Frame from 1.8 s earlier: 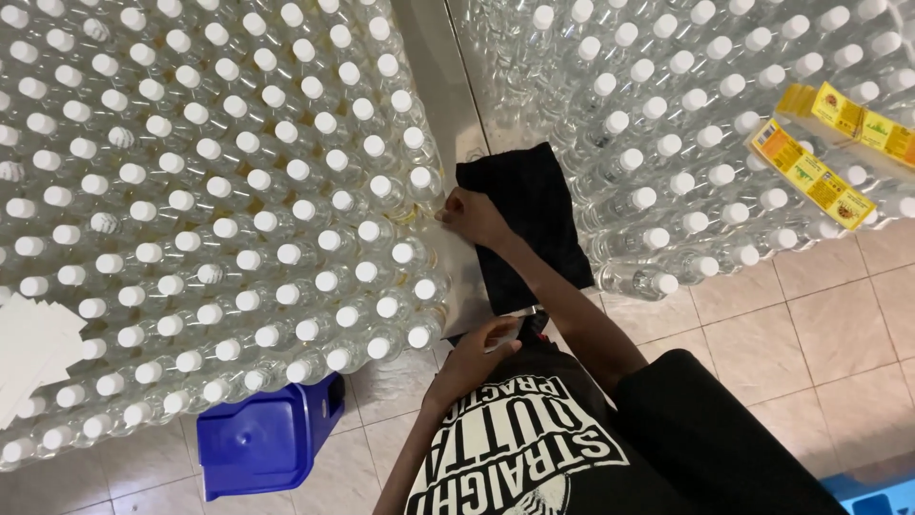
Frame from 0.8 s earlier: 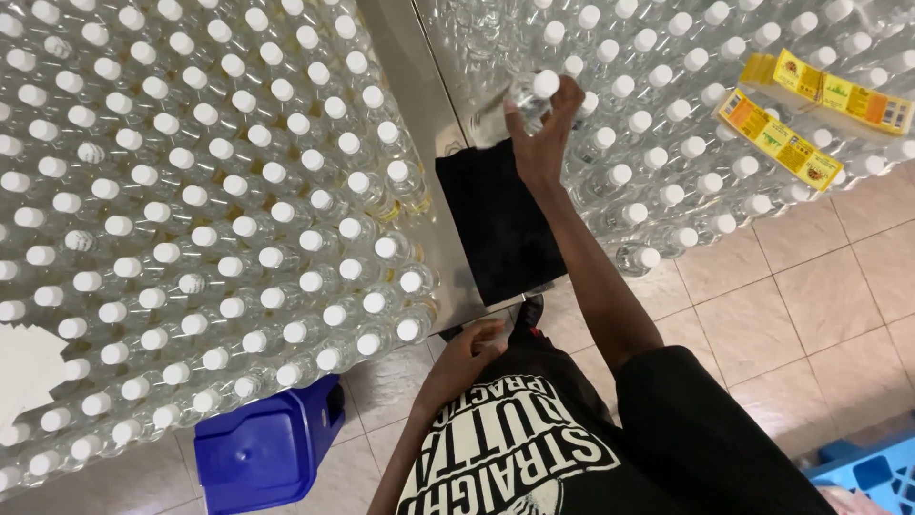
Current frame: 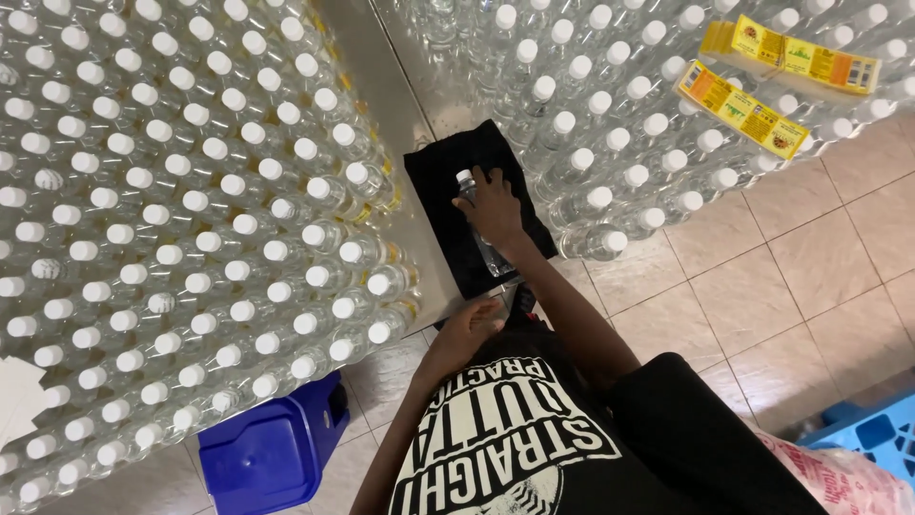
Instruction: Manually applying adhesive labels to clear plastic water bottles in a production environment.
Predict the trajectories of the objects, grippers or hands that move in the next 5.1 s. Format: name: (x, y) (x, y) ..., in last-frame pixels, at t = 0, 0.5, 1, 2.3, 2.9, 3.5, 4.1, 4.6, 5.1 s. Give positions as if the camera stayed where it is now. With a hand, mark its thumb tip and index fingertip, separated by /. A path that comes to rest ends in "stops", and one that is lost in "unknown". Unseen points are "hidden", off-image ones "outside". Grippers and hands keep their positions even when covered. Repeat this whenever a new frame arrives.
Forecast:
yellow adhesive label: (741, 110) (741, 110) (746, 106) (550, 240) (516, 252) (562, 222) (572, 233) (536, 220) (574, 210)
white label backing strip: hidden hidden hidden hidden hidden hidden hidden (380, 254) (8, 334)
left hand: (502, 323)/(497, 300) (485, 270)/(499, 248) (516, 263)/(537, 241) (515, 236)/(508, 227) (494, 219)/(460, 190) (511, 231)/(515, 208) (528, 246)/(546, 221) (313, 265)/(325, 241) outside
right hand: (452, 200)/(474, 172) (710, 145)/(701, 120) (752, 124)/(745, 118) (549, 222)/(547, 221) (578, 229)/(568, 218) (595, 215)/(584, 210) (541, 249)/(535, 240) (615, 214)/(607, 206) (600, 212)/(599, 201)

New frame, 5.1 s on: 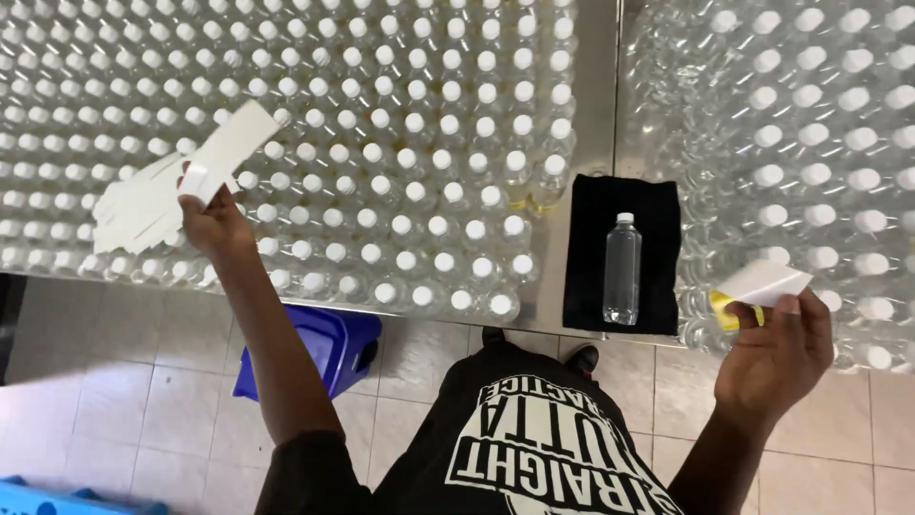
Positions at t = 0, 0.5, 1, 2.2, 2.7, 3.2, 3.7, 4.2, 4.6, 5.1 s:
clear plastic water bottle: (622, 270) (622, 270) (622, 270) (622, 270) (622, 270) (622, 270) (622, 270) (627, 264) (646, 260) (642, 265)
yellow adhesive label: (755, 289) (717, 286) (652, 287) (626, 291) (623, 293) (625, 295) (618, 296) (620, 288) (646, 296) (693, 297)
white label backing strip: (229, 149) (193, 186) hidden hidden hidden hidden hidden hidden hidden hidden
left hand: (183, 196)/(183, 175) (136, 203)/(122, 197) (621, 275)/(647, 278) (617, 289)/(603, 295) (615, 291)/(605, 294) (619, 294)/(608, 297) (614, 295)/(603, 300) (612, 289)/(599, 291) (603, 280)/(596, 268) (664, 244)/(628, 222)
right hand: (787, 303)/(789, 292) (756, 312)/(761, 302) (691, 340)/(673, 332) (651, 295)/(651, 300) (646, 294)/(646, 298) (647, 296)/(647, 299) (638, 299)/(640, 300) (632, 291)/(641, 284) (651, 302)/(665, 292) (669, 321)/(727, 270)

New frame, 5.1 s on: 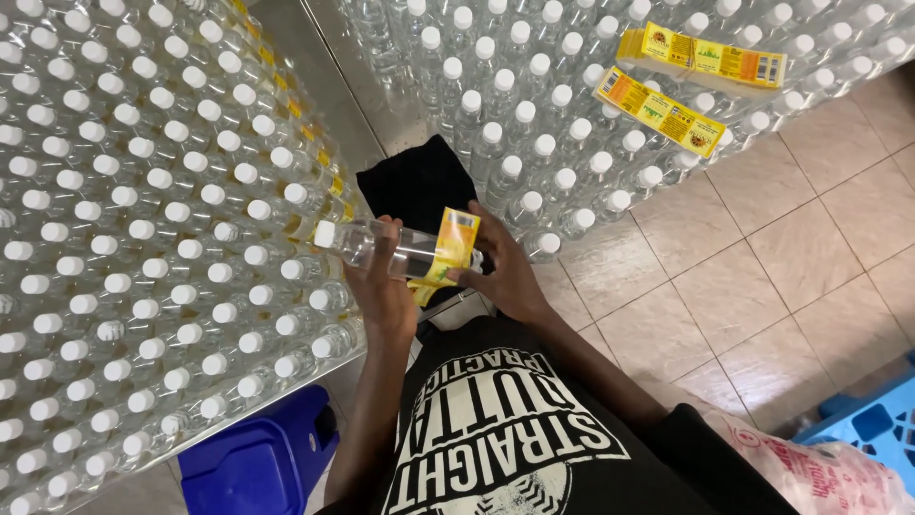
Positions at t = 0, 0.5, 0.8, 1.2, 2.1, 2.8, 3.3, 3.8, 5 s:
clear plastic water bottle: (396, 249) (398, 255) (403, 260) (416, 256) (500, 258) (462, 320) (392, 244) (332, 242) (326, 245)
yellow adhesive label: (450, 250) (441, 277) (446, 287) (446, 271) (444, 237) (441, 269) (377, 252) (350, 249) (347, 250)
left hand: (389, 227)/(364, 219) (406, 235)/(379, 226) (416, 244)/(382, 223) (455, 263)/(413, 216) (465, 269)/(438, 226) (462, 271)/(437, 249) (451, 340)/(433, 317) (437, 347)/(426, 331) (382, 336)/(391, 338)
right hand: (445, 282)/(467, 209) (427, 295)/(439, 236) (421, 291)/(432, 224) (434, 300)/(450, 227) (450, 282)/(481, 228) (455, 330)/(458, 316) (387, 264)/(399, 216) (347, 259)/(341, 222) (357, 261)/(347, 238)

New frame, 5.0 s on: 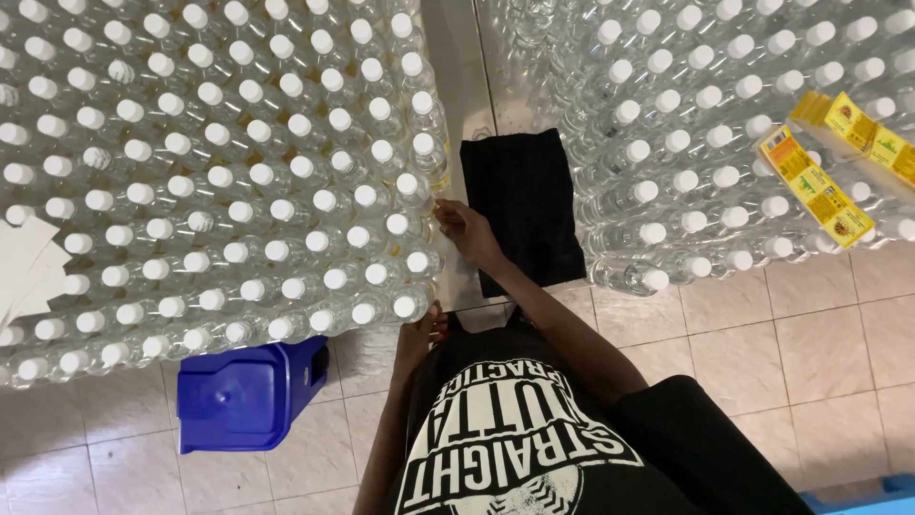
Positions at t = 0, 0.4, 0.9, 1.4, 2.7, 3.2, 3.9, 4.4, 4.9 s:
clear plastic water bottle: hidden hidden hidden (538, 168) (542, 230) stops
yellow adhesive label: (815, 185) (815, 185) (815, 185) (815, 185) (815, 185) (821, 174) (759, 200) (675, 240) (671, 259)
left hand: (437, 304)/(440, 308) (449, 320)/(456, 329) (449, 367)/(434, 352) (444, 351)/(454, 338) (552, 279)/(561, 264) unknown
right hand: (439, 224)/(437, 199) (499, 118)/(503, 93) (523, 19)/outside (534, 147)/(581, 122) (807, 212)/(819, 182) (832, 199)/(824, 181) (801, 238)/(807, 223) (709, 264)/(712, 247) (657, 265)/(686, 237)

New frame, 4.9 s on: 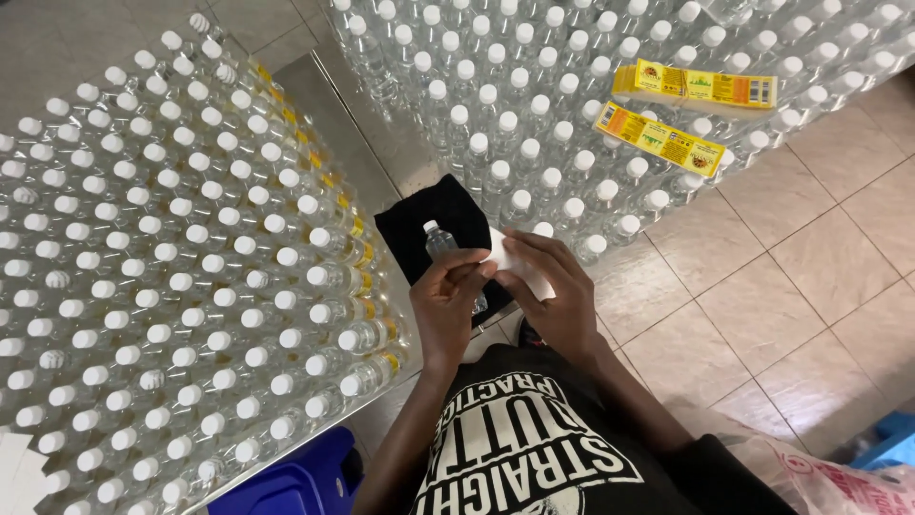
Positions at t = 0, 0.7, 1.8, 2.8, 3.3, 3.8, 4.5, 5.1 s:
yellow adhesive label: (508, 260) (515, 258) (495, 263) (484, 231) (453, 242) (436, 255) (438, 298) (468, 284)
white label backing strip: hidden (452, 240) (471, 283) outside outside hidden hidden hidden
left hand: (490, 264)/(485, 251) (419, 242)/(412, 235) (483, 282)/(489, 249) outside unknown
right hand: (496, 271)/(504, 239) (533, 270)/(533, 268) (485, 282)/(480, 271) (512, 235)/(515, 227) (497, 240)/(497, 233) (481, 261)/(474, 250) (509, 323)/(493, 320) (495, 268)/(495, 264)

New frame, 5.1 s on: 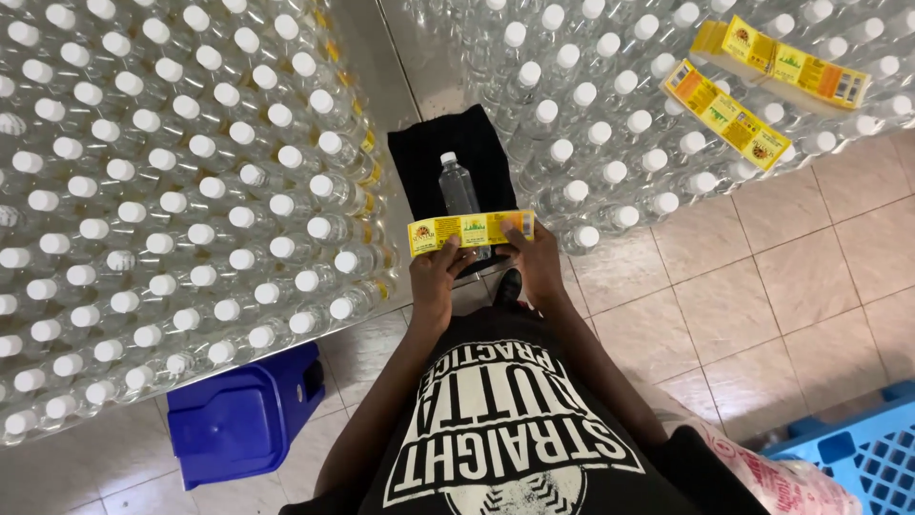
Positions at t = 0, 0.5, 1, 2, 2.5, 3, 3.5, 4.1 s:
clear plastic water bottle: (462, 203) (462, 203) (462, 203) (462, 203) (463, 207) (454, 207) (430, 209) (439, 223)
yellow adhesive label: (472, 230) (471, 232) (471, 231) (468, 235) (463, 229) (481, 244) (481, 216) (486, 249)
left hand: (457, 235)/(455, 236) (458, 238)/(453, 243) (458, 238)/(456, 244) (460, 241)/(456, 248) (459, 237)/(451, 239) (452, 223)/(408, 185) (447, 191)/(399, 181) (464, 209)/(424, 185)
right hand: (505, 220)/(503, 215) (492, 218)/(498, 218) (492, 218)/(499, 218) (487, 222)/(494, 221) (474, 221)/(485, 210) (475, 252)/(501, 192) (464, 262)/(478, 213) (474, 249)/(472, 198)

